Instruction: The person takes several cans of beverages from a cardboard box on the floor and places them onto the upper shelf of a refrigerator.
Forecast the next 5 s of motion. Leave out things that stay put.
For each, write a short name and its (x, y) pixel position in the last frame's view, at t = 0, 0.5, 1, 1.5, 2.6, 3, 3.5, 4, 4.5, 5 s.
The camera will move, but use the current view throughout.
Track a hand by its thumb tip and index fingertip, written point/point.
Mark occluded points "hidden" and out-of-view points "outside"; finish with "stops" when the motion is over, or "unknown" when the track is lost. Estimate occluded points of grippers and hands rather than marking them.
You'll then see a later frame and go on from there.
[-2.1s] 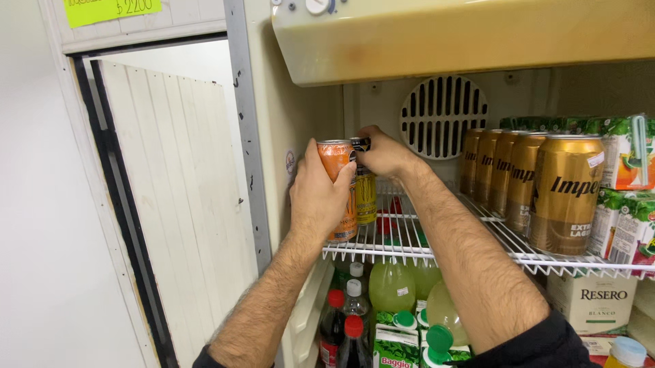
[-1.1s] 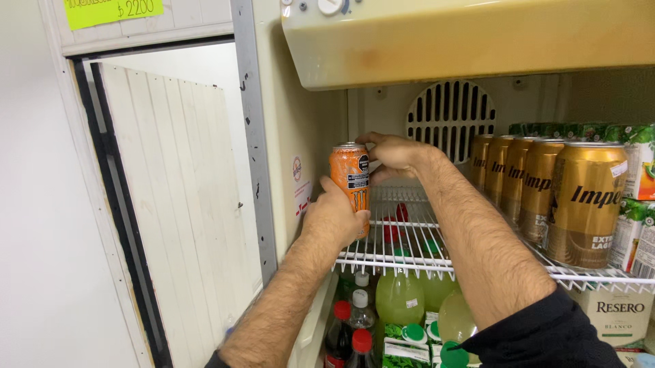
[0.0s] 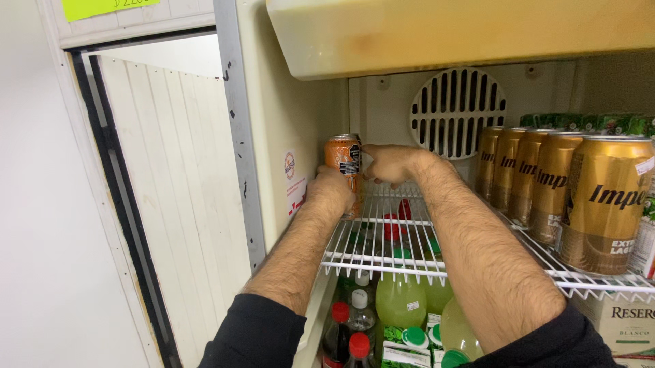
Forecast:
orange Monster can: (345, 172) (343, 167) (358, 162) stops
left hand: (349, 195)/(329, 181) (344, 181)/(335, 176) (361, 211)/(339, 196) outside unknown
right hand: (358, 176)/(360, 151) (377, 175)/(373, 157) (357, 181)/(357, 177) outside/(203, 339) unknown

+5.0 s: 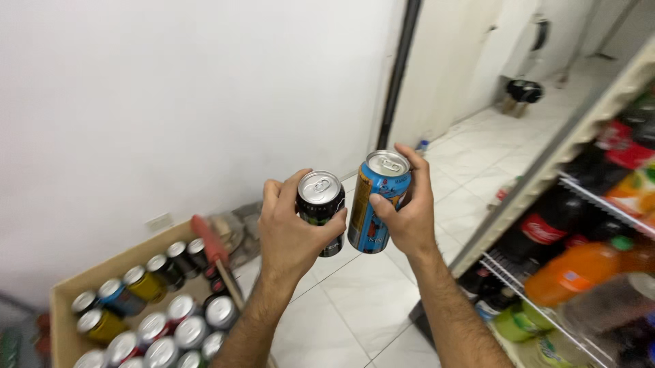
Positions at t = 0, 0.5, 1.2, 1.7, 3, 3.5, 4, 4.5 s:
black and green Monster can: (321, 212) (602, 155) outside outside outside outside outside outside
blue Monster can: (377, 201) outside outside outside hidden hidden hidden outside
left hand: (347, 213)/(310, 172) (614, 171)/(588, 92) outside outside outside outside outside outside
right hand: (371, 193)/(399, 144) outside outside outside outside outside outside outside

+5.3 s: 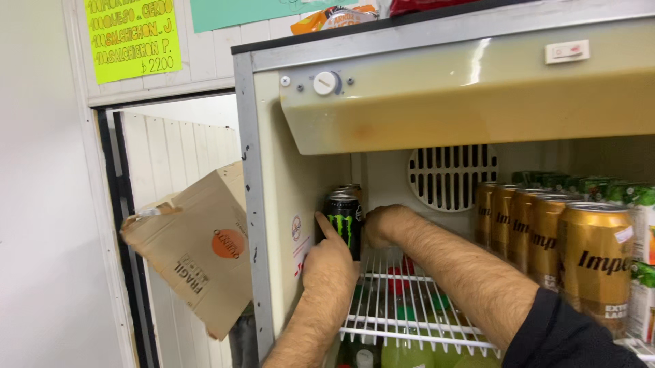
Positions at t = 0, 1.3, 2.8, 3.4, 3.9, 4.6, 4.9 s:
black and green Monster can: (343, 227) (342, 246) hidden hidden hidden hidden hidden
left hand: (358, 263)/(317, 216) (508, 264)/(481, 211) outside outside outside outside outside
right hand: (365, 252)/(371, 235) (513, 247)/(503, 208) outside outside outside outside outside

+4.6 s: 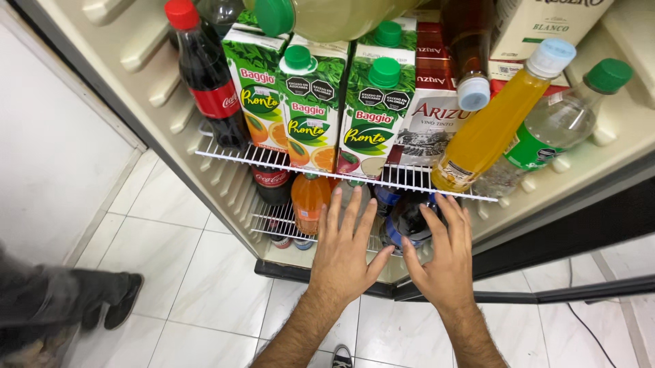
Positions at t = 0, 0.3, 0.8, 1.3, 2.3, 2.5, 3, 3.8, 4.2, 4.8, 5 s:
left hand: (393, 247)/(374, 199) (402, 255)/(388, 202) (431, 259)/(434, 197) (383, 246)/(377, 183) (216, 298)/(177, 270) (178, 335)/(130, 318) outside outside outside outside outside
right hand: (405, 238)/(421, 208) (413, 239)/(436, 211) (448, 231)/(488, 204) (401, 223)/(433, 194) (220, 278)/(210, 247) (181, 316)/(165, 288) outside outside outside outside outside

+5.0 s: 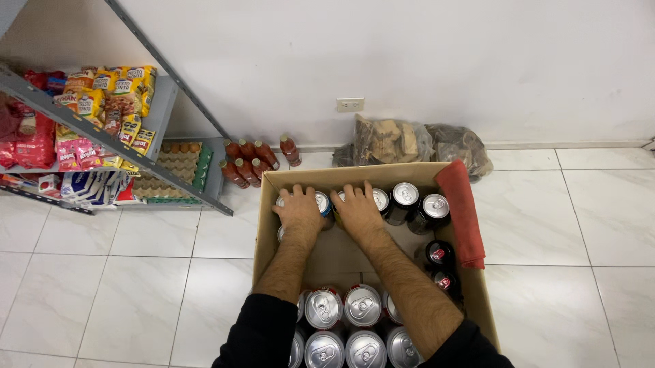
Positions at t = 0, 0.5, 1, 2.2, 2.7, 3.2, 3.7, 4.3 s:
yellow Monster can: (341, 205) (340, 210) (346, 205) outside hidden hidden hidden hidden
blue Monster can: (321, 205) (320, 208) (314, 200) outside hidden hidden hidden hidden
black and green Monster can: (285, 203) (285, 202) (280, 190) hidden hidden hidden hidden hidden
left hand: (326, 224)/(311, 195) (332, 221)/(306, 200) (332, 215)/(298, 190) outside unknown
right hand: (342, 209)/(334, 194) (344, 212)/(337, 201) (349, 223)/(343, 190) unknown

